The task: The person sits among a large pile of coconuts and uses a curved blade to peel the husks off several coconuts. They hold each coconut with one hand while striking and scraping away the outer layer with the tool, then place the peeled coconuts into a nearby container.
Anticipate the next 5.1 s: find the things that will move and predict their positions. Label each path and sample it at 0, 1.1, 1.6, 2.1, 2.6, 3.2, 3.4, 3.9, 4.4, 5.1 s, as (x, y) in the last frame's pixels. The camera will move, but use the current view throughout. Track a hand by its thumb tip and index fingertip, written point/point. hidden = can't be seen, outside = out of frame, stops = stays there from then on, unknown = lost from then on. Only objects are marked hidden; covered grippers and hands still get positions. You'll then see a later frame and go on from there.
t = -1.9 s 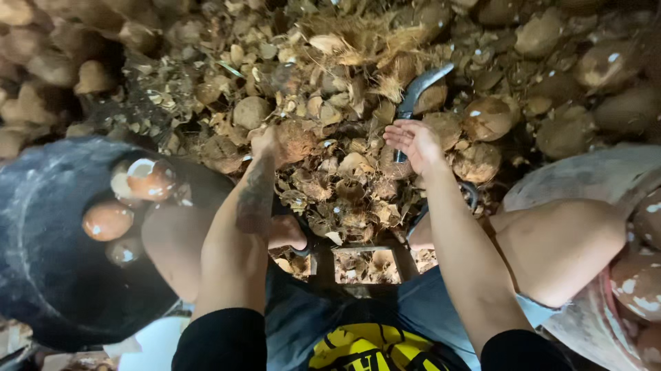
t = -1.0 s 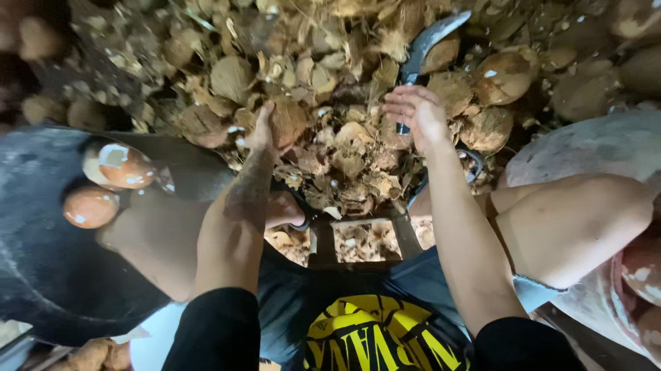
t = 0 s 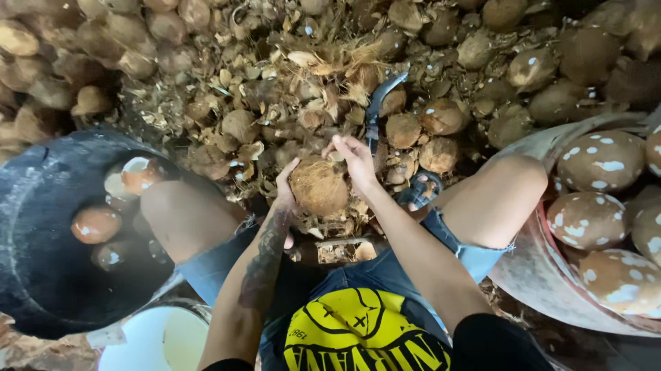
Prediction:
brown coconut: (318, 185) (314, 164) (315, 164) (312, 163) (316, 166) (315, 172) (312, 183) (314, 181) (321, 168) (318, 162)
left hand: (298, 159)/(318, 158) (290, 146)/(309, 142) (295, 149)/(298, 131) (291, 150)/(297, 131) (291, 151)/(299, 134) (289, 148)/(314, 148) (302, 148)/(316, 152) (299, 144)/(316, 147) (296, 144)/(313, 142) (289, 132)/(313, 129)
right hand: (333, 137)/(328, 148) (338, 142)/(338, 133) (332, 146)/(339, 136) (335, 146)/(337, 139) (343, 144)/(339, 136) (337, 144)/(324, 133) (347, 186)/(345, 177) (345, 150)/(342, 152) (336, 128)/(336, 128) (339, 103)/(334, 118)

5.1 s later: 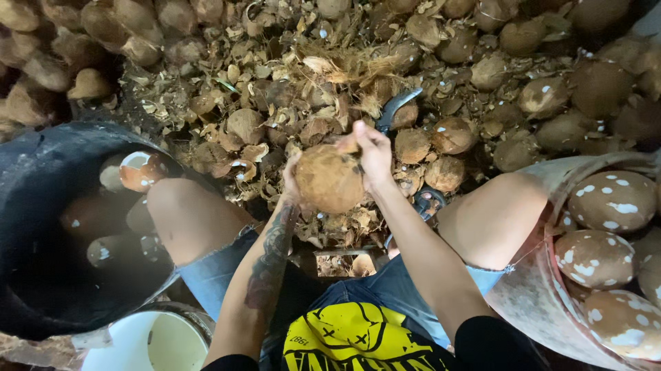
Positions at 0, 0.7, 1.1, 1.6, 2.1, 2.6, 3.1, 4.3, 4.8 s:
brown coconut: (329, 179) (330, 173) (343, 177) (321, 159) (321, 163) (328, 161) (326, 143) (315, 152) (310, 144)
curved blade with black handle: (388, 113) (388, 113) (388, 113) (388, 113) (388, 113) (388, 113) (388, 113) (391, 122) (379, 145)
tuft of husk fibers: hidden hidden (373, 145) (410, 98) (401, 14) (376, 60) stops
left hand: (301, 146)/(325, 144) (301, 147)/(322, 154) (330, 157)/(343, 154) (288, 156)/(317, 147) (291, 156)/(314, 148) (300, 152)/(316, 145) (291, 133)/(320, 133) (289, 141)/(310, 134) (274, 138)/(311, 128)
right hand: (357, 122)/(351, 137) (418, 117)/(398, 153) (408, 114)/(386, 150) (444, 86)/(432, 97) (393, 12)/(427, 11) (353, 74)/(354, 82) (344, 107)/(326, 109) (378, 159)/(394, 162) (365, 164)/(366, 161)

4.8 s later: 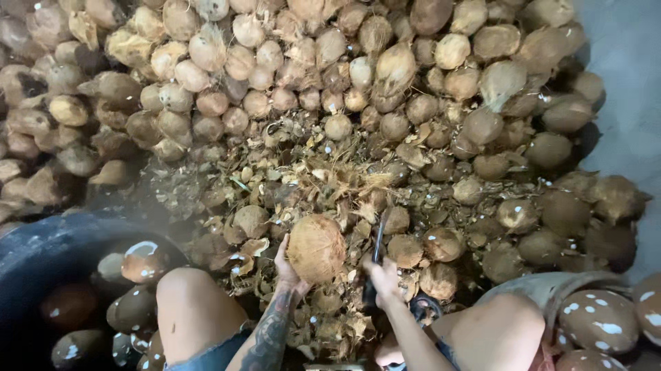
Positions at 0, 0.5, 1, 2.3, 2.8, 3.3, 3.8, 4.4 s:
brown coconut: (316, 248) (311, 257) (308, 255) (312, 263) (306, 265) (308, 257) (306, 259) (321, 258)
curved blade with black handle: (377, 253) (377, 269) (351, 301) (355, 297) (339, 297) (345, 300) (347, 281) (361, 271)
left hand: (286, 241)/(317, 233) (285, 247)/(311, 242) (283, 248)/(309, 242) (288, 254)/(309, 250) (287, 254)/(312, 250) (285, 248)/(306, 245) (283, 253)/(301, 248) (289, 247)/(314, 241)
right hand: (363, 269)/(365, 266) (350, 311)/(359, 312) (344, 341)/(348, 347) (340, 337)/(344, 354) (342, 348)/(344, 356) (326, 349)/(335, 345) (336, 327)/(336, 331) (352, 262)/(340, 287)

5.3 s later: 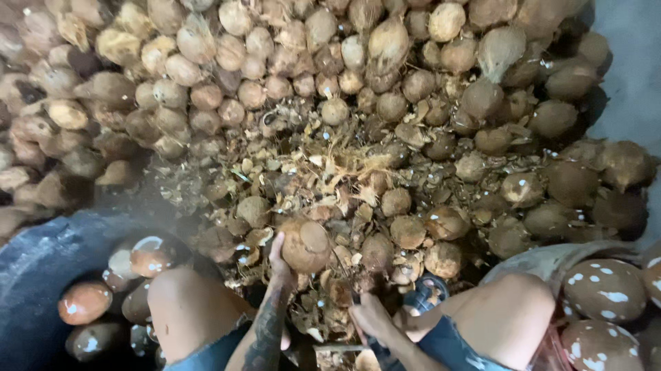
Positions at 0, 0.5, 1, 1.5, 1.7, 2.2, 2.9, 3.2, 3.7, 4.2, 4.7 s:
curved blade with black handle: (348, 283) (340, 270) (399, 298) (408, 283) (346, 270) (426, 310) (349, 268) (365, 281) (356, 284) (349, 278) (364, 272)
left hand: (282, 236)/(299, 229) (276, 240)/(301, 237) (270, 241)/(292, 230) (270, 243)/(294, 234) (269, 243)/(298, 231) (264, 243)/(289, 231) (283, 242)/(307, 238) (268, 240)/(302, 229) (274, 242)/(298, 232) (278, 249)/(299, 239) (282, 245)/(301, 238)
right hand: (354, 320)/(360, 335) (357, 308)/(351, 301) (364, 310)/(361, 315) (366, 319)/(373, 319) (359, 309)/(359, 301) (368, 308)/(366, 319) (367, 313)/(369, 308) (358, 296)/(374, 317) (359, 317)/(367, 323) (351, 314)/(352, 306) (346, 332)/(351, 328)

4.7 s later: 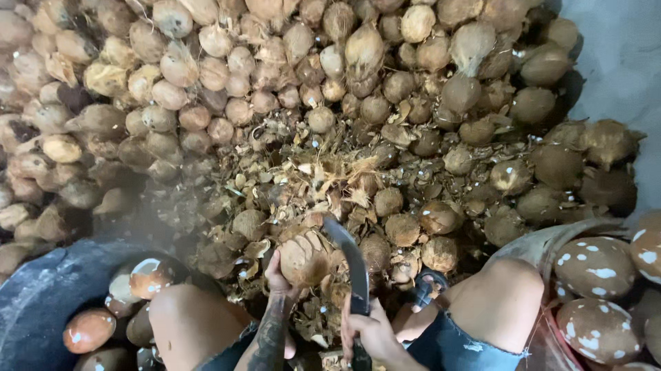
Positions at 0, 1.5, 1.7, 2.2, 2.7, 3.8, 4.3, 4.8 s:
curved blade with black handle: (355, 273) (418, 310) (355, 290) (342, 277) (341, 284) (380, 304) (388, 320) (388, 313)
left hand: (277, 254)/(296, 245) (265, 255)/(285, 245) (266, 250)/(295, 242) (263, 250)/(290, 246) (263, 254)/(288, 244) (262, 254)/(291, 244) (265, 250)/(291, 243) (266, 251)/(293, 245)
right hand: (341, 333)/(345, 329) (366, 315)/(363, 325) (356, 315)/(353, 326) (357, 313)/(355, 312) (358, 312)/(358, 327) (354, 317)/(350, 307) (351, 319)/(354, 302) (360, 325)/(361, 332)

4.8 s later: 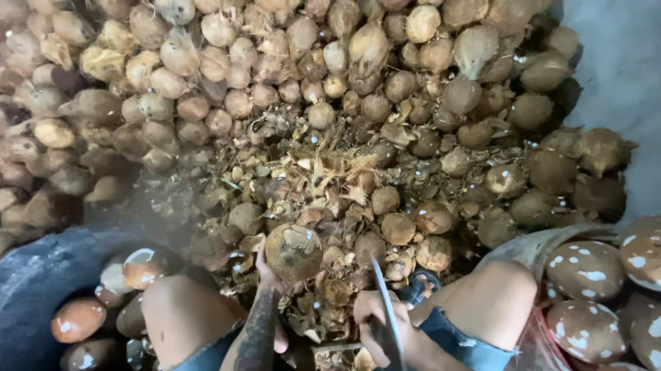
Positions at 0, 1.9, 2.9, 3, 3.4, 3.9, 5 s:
brown coconut: (293, 253) (276, 253) (296, 251) (294, 249) (293, 249) (291, 246) (294, 254)
curved blade with black handle: (386, 309) (335, 294) (383, 300) (333, 272) (399, 300) (360, 272) (388, 314)
left hand: (263, 245)/(290, 240) (244, 247)/(260, 233) (272, 251)/(290, 241) (268, 249)/(288, 235) (264, 249)/(287, 235) (260, 245)/(285, 236) (263, 252)/(286, 242)
right hand: (359, 320)/(359, 327) (352, 317)/(349, 319) (348, 308)/(351, 315) (343, 311)/(349, 321) (355, 309)/(355, 310) (350, 306)/(354, 310) (354, 315)/(357, 306)

